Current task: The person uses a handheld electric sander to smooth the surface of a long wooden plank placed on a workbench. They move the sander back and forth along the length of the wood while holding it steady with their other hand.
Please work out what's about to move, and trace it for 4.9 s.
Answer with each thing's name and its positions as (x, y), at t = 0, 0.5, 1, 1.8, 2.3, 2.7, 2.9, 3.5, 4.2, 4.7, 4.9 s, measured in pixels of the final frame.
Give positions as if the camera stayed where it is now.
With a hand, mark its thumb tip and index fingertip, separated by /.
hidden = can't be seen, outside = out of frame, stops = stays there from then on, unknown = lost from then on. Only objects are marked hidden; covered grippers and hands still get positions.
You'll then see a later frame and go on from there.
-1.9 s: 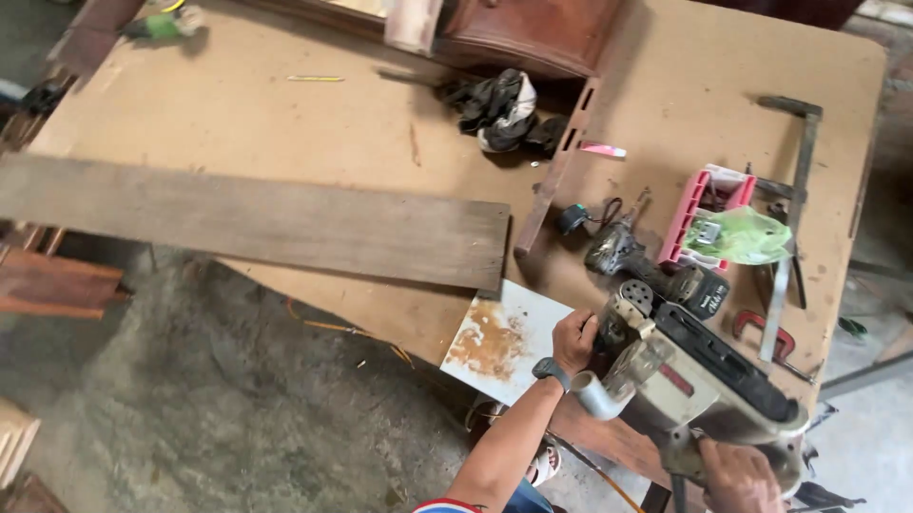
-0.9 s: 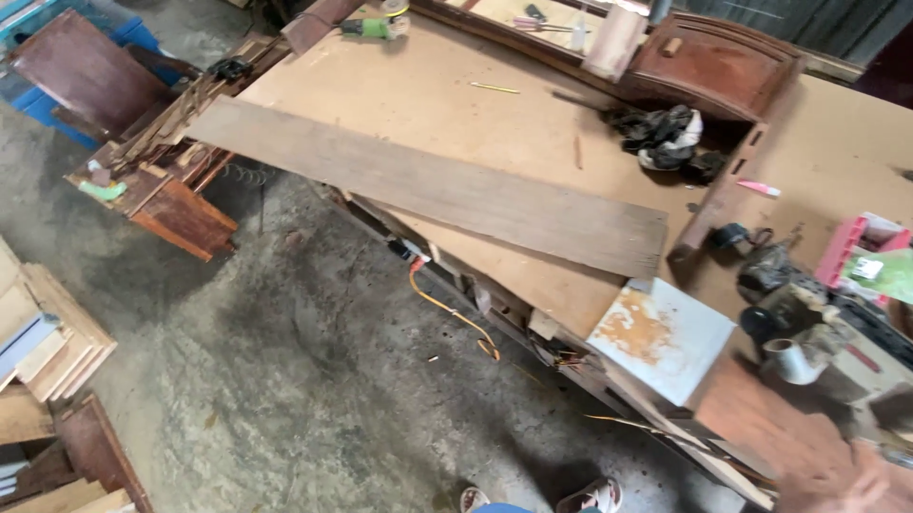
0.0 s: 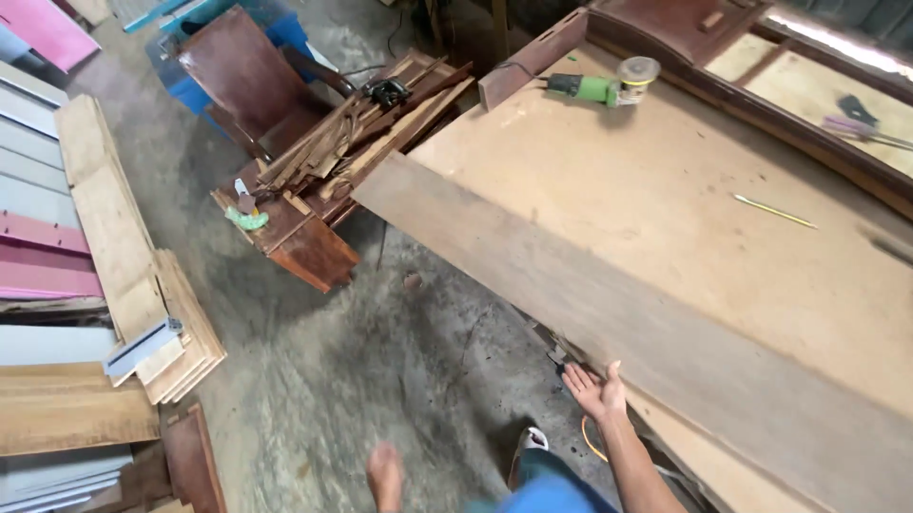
green disc sander with yellow pad: (599, 88) (599, 88) (605, 89) (440, 28) (409, 165) (424, 197) (419, 171) (441, 142) (459, 106) (519, 158) (517, 157)
long wooden plank: (635, 325) (606, 318) (622, 311) (638, 291) (638, 291) (638, 291) (638, 291) (638, 291) (580, 199) (594, 222) (602, 229)
left hand: (390, 446)/(387, 441) (448, 132)/(451, 119) (567, 100)/(575, 89) (397, 69)/(397, 60) (372, 199)/(378, 198) (360, 178)/(363, 179) (362, 154)/(363, 154) (405, 109)/(408, 109) (429, 155)/(427, 160) (430, 163)/(428, 167) (433, 164)/(431, 170)
right hand: (620, 358)/(582, 370) (564, 344)/(535, 349) (531, 297)/(516, 304) (520, 237)/(509, 238) (429, 172)/(421, 164) (460, 219)/(465, 215) (451, 187)/(461, 194) (452, 125)/(465, 144) (448, 117)/(474, 109) (507, 154)/(539, 158) (503, 155)/(536, 162)

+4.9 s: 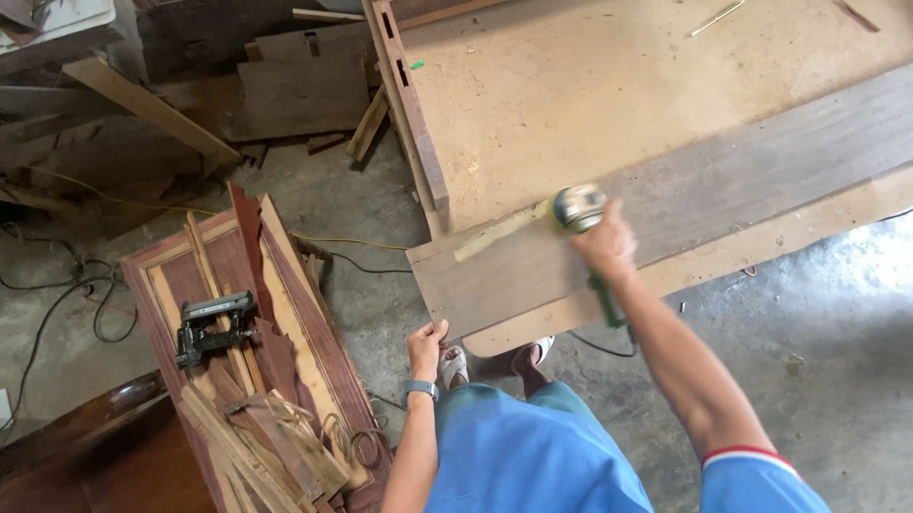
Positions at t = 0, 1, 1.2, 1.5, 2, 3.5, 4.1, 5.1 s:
green disc sander with yellow pad: (586, 222) (621, 209) (513, 248) (429, 269) (461, 263) (622, 194) (619, 202) (652, 198)
long wooden plank: (713, 180) (706, 183) (688, 193) (680, 193) (664, 197) (707, 177) (718, 175) (709, 184)
left hand: (444, 321)/(444, 327) (438, 325)/(438, 328) (442, 326)/(443, 337) (439, 336)/(448, 342) (436, 338)/(445, 342) (428, 311)/(405, 314) (424, 296)/(405, 312) (422, 297)/(406, 315)
right hand: (572, 237)/(612, 205) (603, 221)/(649, 189) (508, 271)/(534, 224) (438, 290)/(440, 253) (454, 288)/(479, 239) (617, 209)/(648, 175) (627, 223)/(633, 186) (653, 223)/(673, 176)

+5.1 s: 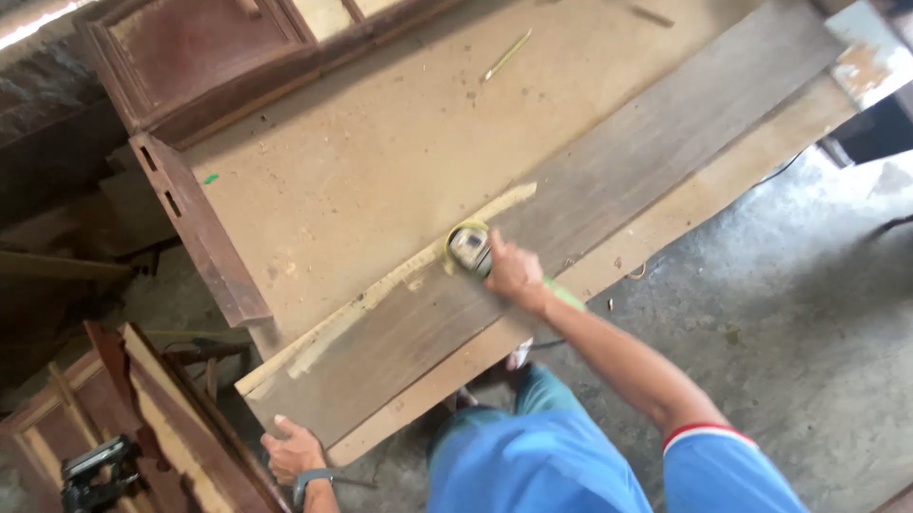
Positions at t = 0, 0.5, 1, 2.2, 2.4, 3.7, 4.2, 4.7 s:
green disc sander with yellow pad: (481, 258) (643, 162) (531, 205) (589, 192) (620, 172) (555, 200) (537, 233) (353, 363)
long wooden plank: (553, 217) (559, 216) (564, 206) (567, 197) (563, 200) (571, 209) (586, 202) (534, 226)
left hand: (276, 417)/(270, 436) (269, 424)/(245, 442) (395, 281)/(357, 282) (449, 253)/(417, 238) (473, 245)/(440, 232) (430, 352)/(428, 372) (447, 342)/(454, 351) (309, 428)/(305, 421)
right hand: (489, 283)/(495, 232) (624, 177)/(668, 143) (541, 230)/(540, 187) (598, 217)/(603, 173) (627, 193)/(636, 151) (564, 222)/(562, 180) (542, 250)/(543, 213) (364, 384)/(358, 339)

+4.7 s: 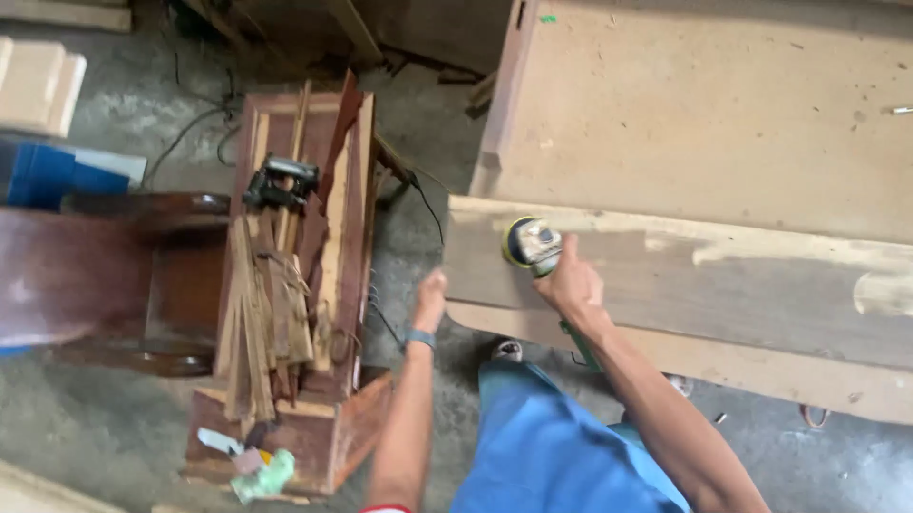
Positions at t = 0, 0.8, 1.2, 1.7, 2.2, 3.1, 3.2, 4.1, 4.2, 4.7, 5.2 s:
green disc sander with yellow pad: (544, 258) (521, 240) (506, 249) (555, 261) (545, 262) (726, 288) (692, 283) (446, 244) (459, 236) (465, 255) (651, 310)
long wooden plank: (799, 291) (782, 292) (788, 299) (793, 297) (802, 296) (803, 295) (798, 295) (751, 293) (747, 293) (778, 301) (773, 298)
left hand: (442, 274)/(440, 267) (441, 274)/(457, 288) (442, 272)/(456, 283) (440, 272)/(455, 283) (439, 271)/(451, 281) (439, 273)/(450, 284) (439, 273)/(450, 285) (438, 280)/(456, 301) (438, 281)/(455, 303) (438, 280)/(455, 303) (443, 281)/(460, 241)
right hand: (538, 280)/(563, 243) (514, 259)/(548, 220) (498, 269)/(537, 233) (547, 282)/(581, 249) (535, 279)/(587, 251) (696, 287)/(775, 287) (664, 286)/(739, 280) (444, 266)/(461, 233) (456, 255)/(474, 224) (460, 282)/(487, 240) (629, 317)/(689, 307)

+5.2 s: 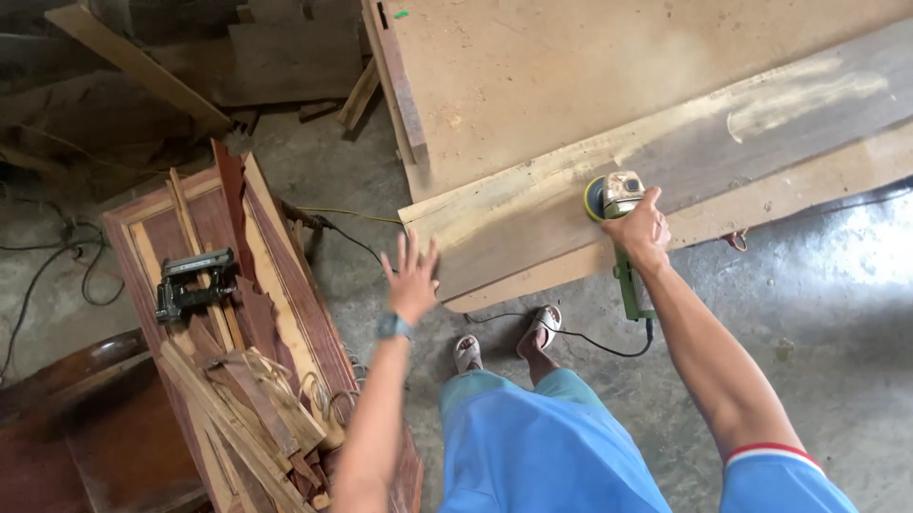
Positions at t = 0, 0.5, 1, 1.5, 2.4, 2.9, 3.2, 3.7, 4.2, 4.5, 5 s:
green disc sander with yellow pad: (622, 209) (459, 283) (499, 268) (476, 268) (532, 236) (693, 173) (668, 175) (579, 202) (735, 146) (664, 174) (740, 138)
long wooden plank: (706, 151) (697, 149) (693, 152) (705, 150) (713, 150) (726, 132) (731, 134) (732, 130) (743, 142) (783, 114) (767, 117)
left hand: (436, 282)/(435, 237) (422, 215)/(415, 200) (423, 212)/(413, 198) (420, 213)/(410, 198) (428, 259)/(427, 215) (446, 289)/(426, 222) (444, 289)/(425, 223) (444, 288)/(423, 224) (446, 290)/(418, 228) (522, 225)/(438, 214) (507, 231)/(433, 212)
right hand: (608, 225)/(649, 191) (469, 313)/(473, 264) (501, 295)/(517, 255) (481, 296)/(488, 254) (529, 262)/(547, 216) (678, 190)/(727, 157) (651, 191)/(700, 163) (585, 224)/(592, 179) (724, 164)/(762, 132) (667, 196)/(682, 156) (736, 159)/(762, 124)

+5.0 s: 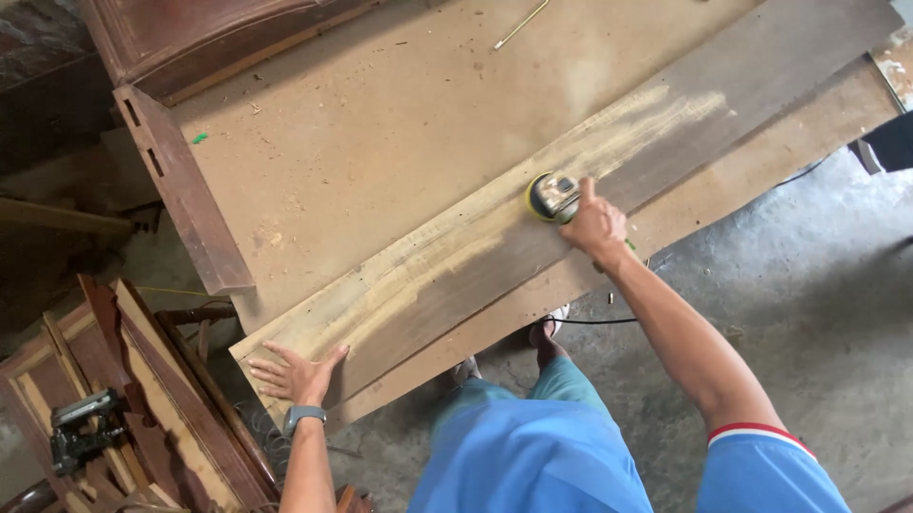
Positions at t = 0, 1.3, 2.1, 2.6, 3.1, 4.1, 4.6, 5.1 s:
green disc sander with yellow pad: (564, 207) (666, 142) (528, 213) (545, 192) (685, 95) (689, 198) (638, 175) (665, 140)
long wooden plank: (556, 205) (579, 183) (493, 256) (501, 247) (518, 232) (478, 257) (482, 283) (519, 259)
left hand: (347, 346)/(266, 343) (406, 278)/(372, 259) (385, 262)/(374, 276) (406, 248)/(373, 236) (407, 249)/(374, 236) (489, 308)/(501, 257) (509, 326)/(488, 265) (578, 220)/(508, 192)
right hand: (563, 229)/(582, 189) (656, 165)/(696, 120) (534, 241)/(539, 187) (551, 220)/(557, 171) (670, 114)/(713, 75) (671, 200)/(712, 177) (643, 197)/(657, 159) (667, 161)/(682, 118)

